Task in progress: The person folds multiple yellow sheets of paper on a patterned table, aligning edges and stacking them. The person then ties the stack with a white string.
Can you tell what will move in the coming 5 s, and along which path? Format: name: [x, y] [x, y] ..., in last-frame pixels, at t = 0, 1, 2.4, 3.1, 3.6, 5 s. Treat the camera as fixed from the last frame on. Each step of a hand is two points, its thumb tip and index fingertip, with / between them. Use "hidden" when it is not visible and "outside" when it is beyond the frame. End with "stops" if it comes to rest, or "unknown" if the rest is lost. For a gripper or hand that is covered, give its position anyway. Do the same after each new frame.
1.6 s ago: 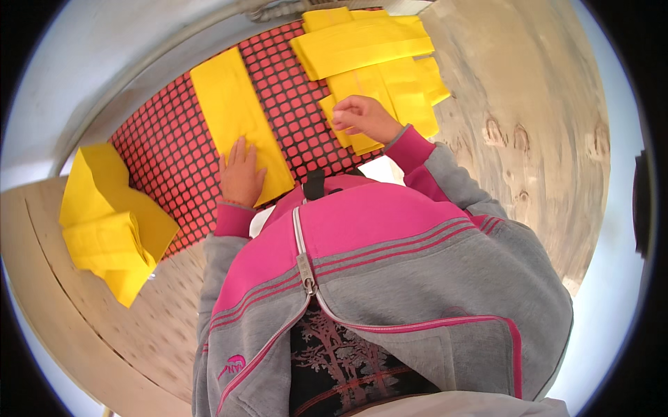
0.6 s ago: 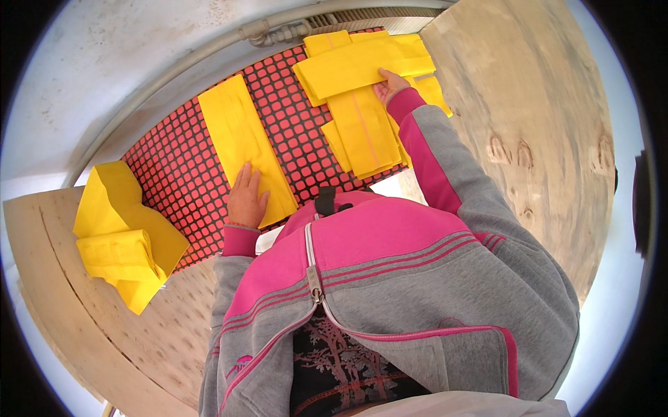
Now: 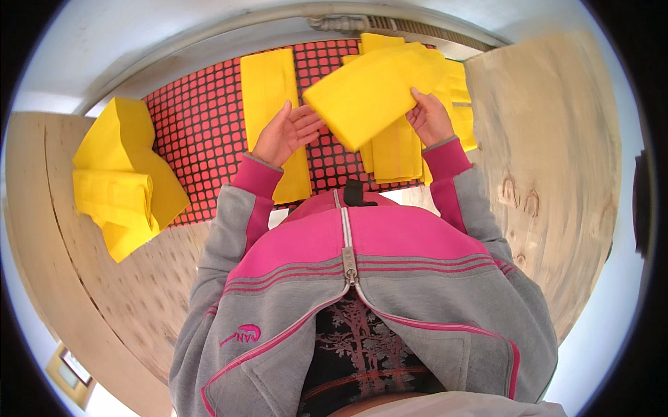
folded yellow paper: [374, 92] [282, 125] [284, 134] [293, 127] [283, 122] [269, 115]
left hand: [286, 104]/[314, 108] [279, 167]/[283, 153] [272, 200]/[285, 196] [274, 206]/[285, 211] [252, 138]/[242, 125] [319, 146]/[318, 129]
right hand: [414, 90]/[411, 90] [302, 95]/[297, 99] [298, 89]/[296, 88] [296, 90]/[299, 92] [304, 74]/[309, 70] [390, 115]/[395, 110]

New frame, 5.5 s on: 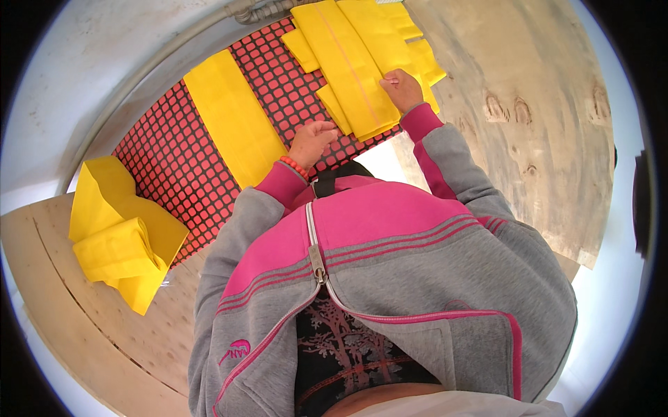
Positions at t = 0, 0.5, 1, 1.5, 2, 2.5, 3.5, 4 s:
folded yellow paper with pink stripe: [344, 68] [341, 68] [334, 76] [320, 92] [253, 114] [249, 121] [255, 122] [264, 118]
left hand: [334, 130]/[336, 126] [334, 126]/[336, 126] [304, 101]/[324, 109] [315, 131]/[322, 125] [269, 168]/[272, 156] [259, 180]/[268, 172] [263, 201]/[275, 192] [262, 209]/[270, 205]
right hand: [378, 82]/[387, 80] [364, 81]/[369, 85] [353, 86]/[343, 88] [325, 46]/[316, 50] [232, 77]/[230, 78] [230, 87]/[229, 86] stops

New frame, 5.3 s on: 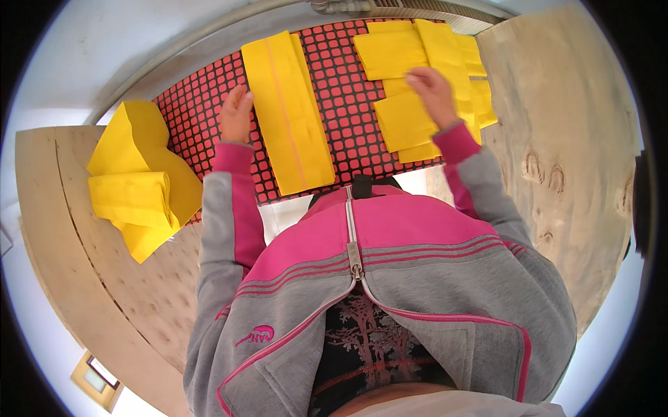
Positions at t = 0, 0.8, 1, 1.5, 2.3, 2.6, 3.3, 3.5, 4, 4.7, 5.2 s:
left hand: [251, 95]/[242, 86] [246, 73]/[247, 70] [247, 74]/[248, 70] [249, 72]/[250, 66] [249, 70]/[250, 68] [252, 73]/[250, 71] [254, 72]/[251, 68] [252, 74]/[249, 70] [250, 89]/[248, 82] [236, 175]/[239, 166] [376, 170]/[382, 168]
right hand: [409, 78]/[410, 73] [288, 66]/[297, 65] [288, 70]/[296, 66] [293, 67]/[300, 69] [299, 71]/[308, 70] [300, 62]/[305, 59] [292, 58]/[299, 54] [296, 55]/[302, 52] [303, 56]/[311, 52] [377, 150]/[375, 143] [472, 107]/[476, 105]

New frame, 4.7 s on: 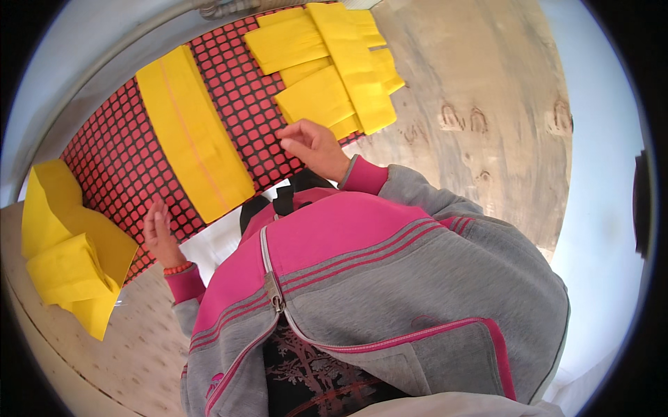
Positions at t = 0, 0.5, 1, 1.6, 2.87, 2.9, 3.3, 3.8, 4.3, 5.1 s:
folded yellow paper: [355, 65] [355, 65] [349, 71] [357, 96] [204, 137] [202, 137] [195, 137] [201, 137] [198, 136] [199, 122]
left hand: [155, 214]/[156, 203] [292, 164]/[298, 160] [348, 137]/[348, 139] [355, 140]/[352, 130] [225, 214]/[222, 205] [224, 213]/[222, 204] [222, 203]/[220, 197] [224, 208]/[227, 205] [217, 208]/[224, 210] [230, 199]/[215, 199]
right hand: [288, 143]/[285, 137] [375, 77]/[380, 74] [365, 80]/[361, 86] [363, 73]/[347, 75] [187, 80]/[183, 79] [185, 80]/[182, 79] [179, 83]/[176, 83] [184, 79]/[181, 78] [185, 79]/[183, 77] [189, 84]/[190, 81]

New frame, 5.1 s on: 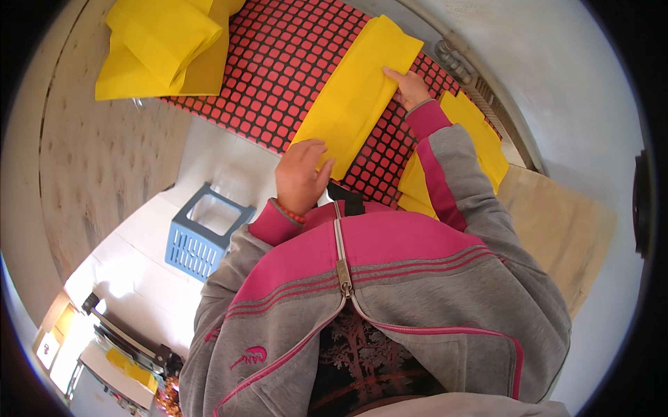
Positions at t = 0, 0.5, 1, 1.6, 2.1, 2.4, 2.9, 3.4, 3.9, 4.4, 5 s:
folded yellow paper: [358, 94] [362, 90] [359, 88] [353, 93] [349, 84] stops
folded yellow paper: [466, 208] [466, 208] [466, 208] [466, 208] [466, 208] [466, 208] [466, 208] [469, 201] [467, 213] [467, 215] [378, 131]
left hand: [329, 161]/[322, 148] [337, 149]/[322, 113] [336, 149]/[329, 117] [345, 159]/[336, 122] [345, 163]/[342, 125] [362, 197]/[369, 174] [389, 182]/[389, 167] [418, 157]/[418, 140] [426, 189]/[424, 180] [395, 194]/[400, 184] [319, 174]/[322, 162]
right hand: [386, 68]/[385, 66] [383, 67]/[384, 66] [397, 58]/[405, 57] [356, 67]/[369, 50] [362, 182]/[371, 168] [390, 218]/[395, 213] [454, 213]/[449, 210] [454, 209]/[448, 206] [460, 208]/[454, 200] [487, 204]/[482, 188] [417, 78]/[408, 71]

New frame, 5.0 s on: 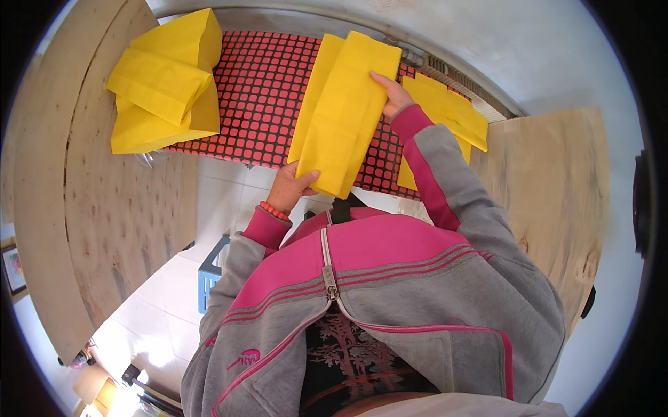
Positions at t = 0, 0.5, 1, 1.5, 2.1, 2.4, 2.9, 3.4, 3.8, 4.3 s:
folded yellow paper: [348, 113] [333, 101] [332, 102] [329, 110] [329, 110] [332, 109] [329, 104] stops
left hand: [317, 170]/[318, 164] [311, 153]/[311, 149] [307, 156]/[309, 154] [308, 167]/[313, 165] [305, 167]/[310, 171] [324, 164]/[318, 157] [320, 171]/[312, 156] [279, 202]/[273, 193] [295, 192]/[295, 181] [330, 192]/[333, 182]
right hand: [372, 72]/[364, 70] [349, 63]/[343, 63] [349, 67]/[344, 68] [352, 67]/[349, 66] [351, 66]/[348, 66] [354, 65]/[351, 66] [386, 82]/[382, 83] [380, 118]/[374, 118] [429, 154]/[426, 154] [457, 148]/[453, 148]

